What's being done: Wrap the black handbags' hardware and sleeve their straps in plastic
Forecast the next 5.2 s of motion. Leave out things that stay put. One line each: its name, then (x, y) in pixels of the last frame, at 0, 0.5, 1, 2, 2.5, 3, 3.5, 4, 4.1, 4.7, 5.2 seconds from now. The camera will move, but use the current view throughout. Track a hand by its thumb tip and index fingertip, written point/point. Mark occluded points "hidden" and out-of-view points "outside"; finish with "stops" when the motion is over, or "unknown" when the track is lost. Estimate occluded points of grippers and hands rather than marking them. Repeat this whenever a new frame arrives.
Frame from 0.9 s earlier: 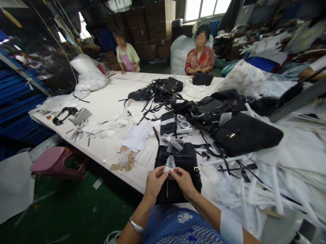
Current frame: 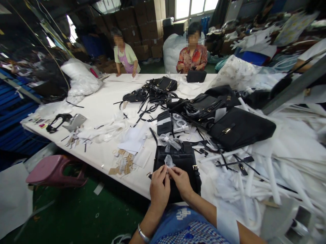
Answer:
translucent plastic buckle wrap: (169, 163) (177, 167) (177, 170) (173, 167) (168, 167) (171, 170) (171, 172) (173, 171) (173, 171) (170, 164) (170, 164)
left hand: (166, 175)/(167, 165) (171, 173)/(168, 170) (171, 174)/(168, 170) (170, 173)/(169, 171) (169, 174)/(168, 173) (169, 177)/(170, 174) (168, 177)/(169, 176) (169, 176)/(165, 170) (170, 176)/(166, 170) (160, 182)/(162, 175) (166, 189)/(164, 189)
right hand: (169, 169)/(166, 171) (180, 172)/(179, 174) outside (225, 209)/(222, 211) (169, 171)/(171, 179) (170, 174)/(175, 181) (171, 174)/(173, 183) (173, 174)/(172, 181) (174, 171)/(172, 179) (193, 171)/(195, 162) (193, 165)/(190, 162)

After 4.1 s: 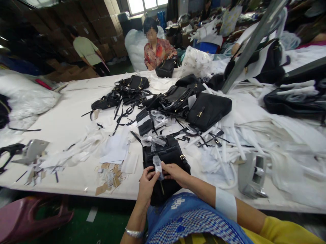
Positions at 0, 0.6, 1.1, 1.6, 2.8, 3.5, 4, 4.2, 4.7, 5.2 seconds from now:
black handbag with gold zipper: (165, 167) (165, 166) (167, 165) (172, 158) (170, 153) (168, 160) (168, 160) (170, 159) (172, 158) (174, 157)
white wrapping sheet: (130, 163) (130, 163) (130, 163) (130, 163) (130, 163) (126, 164) (149, 162) (161, 162) (181, 164) (180, 166)
translucent plastic buckle wrap: (158, 166) (153, 161) (153, 161) hidden hidden hidden hidden hidden hidden hidden
left hand: (159, 172)/(154, 168) (151, 181)/(153, 174) (158, 186)/(157, 186) (199, 177)/(197, 176) (158, 147)/(156, 142) (130, 159)/(126, 152) unknown
right hand: (161, 166)/(161, 174) (179, 159)/(178, 151) (177, 154)/(175, 152) (160, 136)/(156, 135) (183, 148)/(181, 156) (173, 155)/(176, 154) (177, 159)/(176, 160) (176, 162)/(175, 161) (181, 164)/(179, 168) (192, 167)/(192, 167)

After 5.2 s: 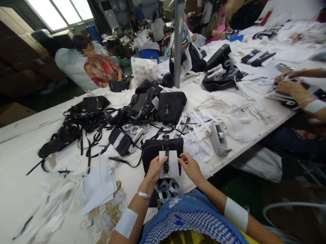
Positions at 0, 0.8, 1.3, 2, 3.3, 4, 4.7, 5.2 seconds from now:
white wrapping sheet: (169, 164) (170, 160) (163, 162) (159, 164) (160, 163) (160, 162) (163, 162) (167, 161)
left hand: (168, 157)/(167, 157) (168, 158)/(167, 158) (166, 159)/(166, 160) (162, 163)/(164, 161) (160, 171)/(165, 163) (163, 173)/(166, 164) (168, 162)/(169, 167) (168, 163)/(168, 170)
right hand: (178, 160)/(178, 159) (171, 162)/(172, 163) (166, 160)/(167, 159) (164, 160)/(163, 159) (164, 157)/(166, 160) (165, 157)/(165, 159) (167, 155)/(167, 159) (205, 144)/(203, 143)

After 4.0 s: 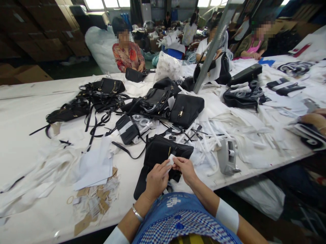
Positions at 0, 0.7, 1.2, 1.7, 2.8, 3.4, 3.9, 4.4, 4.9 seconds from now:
white wrapping sheet: (171, 161) (171, 162) (172, 162) (172, 162) (172, 163) (171, 163) (173, 168) stops
left hand: (168, 173)/(173, 165) (175, 163)/(174, 168) (175, 164)/(172, 172) (176, 165)/(173, 170) (175, 164)/(174, 169) (173, 166)/(172, 171) (176, 167)/(177, 170) (175, 165)/(175, 168) (175, 164)/(176, 170)
right hand: (174, 158)/(172, 160) (176, 157)/(173, 160) (217, 157)/(214, 155) (238, 158)/(234, 162) (217, 173)/(220, 176) (174, 160)/(176, 166) (174, 163)/(172, 165) (173, 164)/(171, 165) (181, 170)/(180, 168)

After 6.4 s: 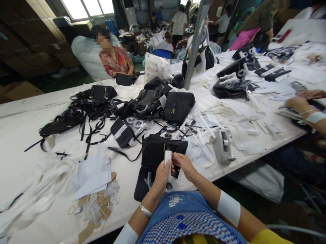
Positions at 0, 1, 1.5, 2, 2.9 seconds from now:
right hand: (174, 154)/(171, 158) (174, 156)/(173, 158) (167, 170)/(163, 166) (169, 156)/(171, 162) (169, 177)/(171, 175)

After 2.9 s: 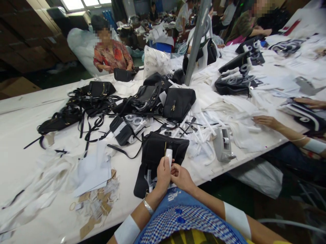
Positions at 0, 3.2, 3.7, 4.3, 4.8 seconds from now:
right hand: (168, 175)/(170, 173) (233, 150)/(230, 153) (233, 159)/(232, 162) (202, 165)/(202, 167) (165, 167)/(169, 173)

